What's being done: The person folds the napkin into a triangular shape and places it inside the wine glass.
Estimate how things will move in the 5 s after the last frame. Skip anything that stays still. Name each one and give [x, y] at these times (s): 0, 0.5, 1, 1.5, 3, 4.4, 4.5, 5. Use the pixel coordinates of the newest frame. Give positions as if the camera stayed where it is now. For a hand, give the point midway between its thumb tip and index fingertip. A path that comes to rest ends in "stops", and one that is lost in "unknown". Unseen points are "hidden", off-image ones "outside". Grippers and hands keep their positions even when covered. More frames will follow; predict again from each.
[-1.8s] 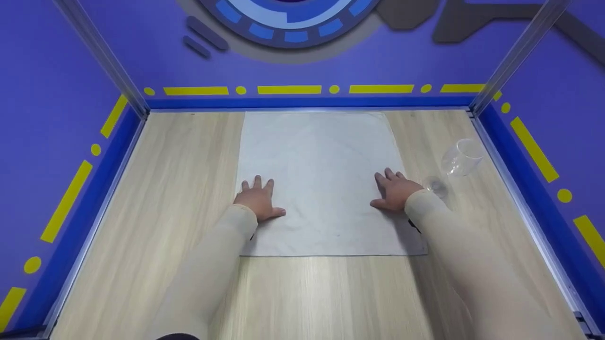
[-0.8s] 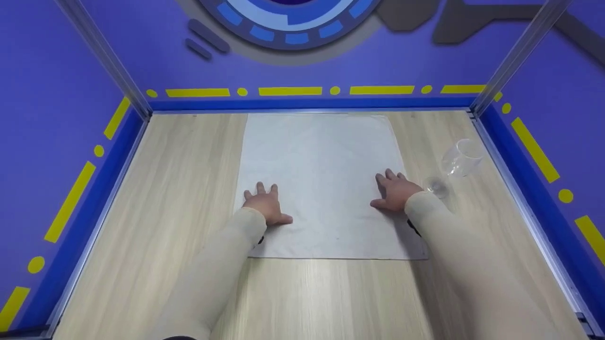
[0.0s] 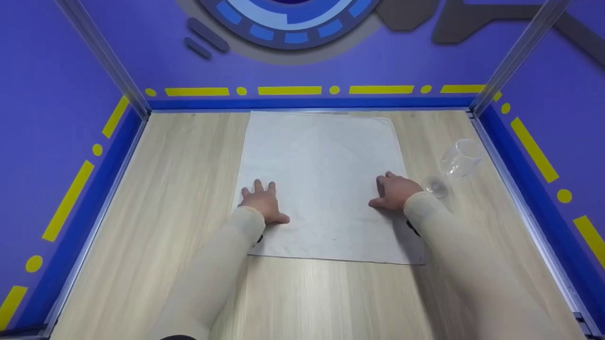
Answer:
right hand: [378, 193] [376, 193] [376, 194] [376, 194] [375, 195] [392, 214] [394, 215] [396, 212]

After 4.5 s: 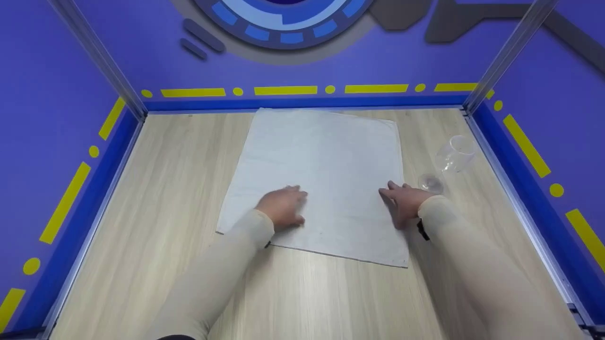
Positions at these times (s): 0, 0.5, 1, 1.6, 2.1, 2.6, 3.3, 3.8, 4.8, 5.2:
left hand: [307, 211] [325, 241] [325, 249] [323, 242] [321, 235] [310, 225] [301, 218] [318, 220] [301, 209] [320, 208]
right hand: [390, 211] [393, 209] [391, 209] [391, 207] [390, 199] [386, 182] [376, 179] [374, 190] [369, 183] [364, 183]

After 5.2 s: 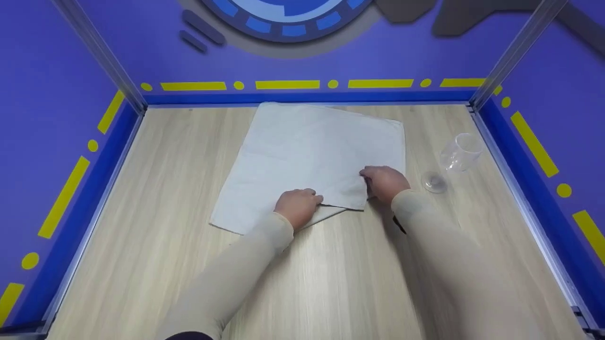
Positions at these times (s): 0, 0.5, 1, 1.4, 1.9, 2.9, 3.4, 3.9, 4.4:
left hand: [321, 205] [316, 207] [309, 201] stops
right hand: [366, 181] [368, 187] [366, 184] [361, 185] [363, 189] [362, 189] [363, 192] [364, 193] [365, 197]

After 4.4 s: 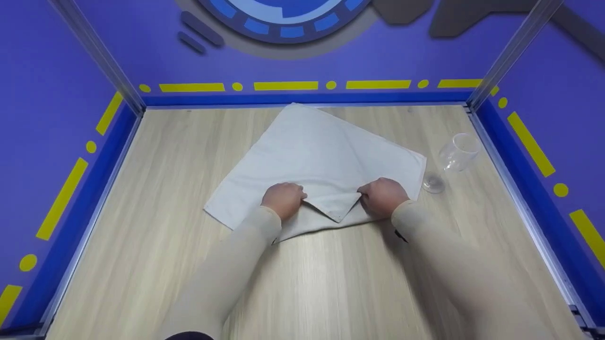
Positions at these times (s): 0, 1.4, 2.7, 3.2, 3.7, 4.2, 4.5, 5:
left hand: [307, 201] [307, 201] [303, 198] [310, 202] [304, 194] [302, 189] [315, 187] [313, 193]
right hand: [363, 197] [362, 196] [352, 193] [346, 196] [347, 189] [343, 185] [339, 186] [340, 192]

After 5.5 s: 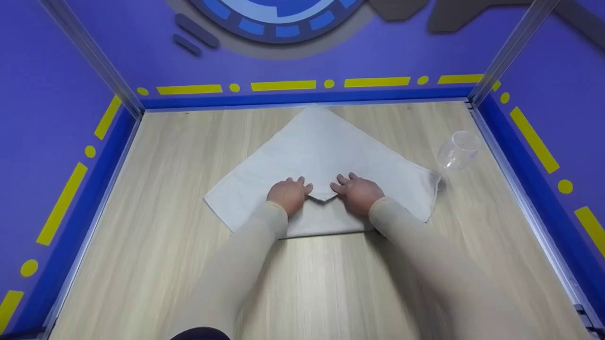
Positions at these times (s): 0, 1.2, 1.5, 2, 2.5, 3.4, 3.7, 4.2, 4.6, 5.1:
right hand: [338, 194] [339, 184] [339, 187] [339, 188] [338, 188] [339, 190] [340, 192] [339, 179] [339, 185] [338, 185]

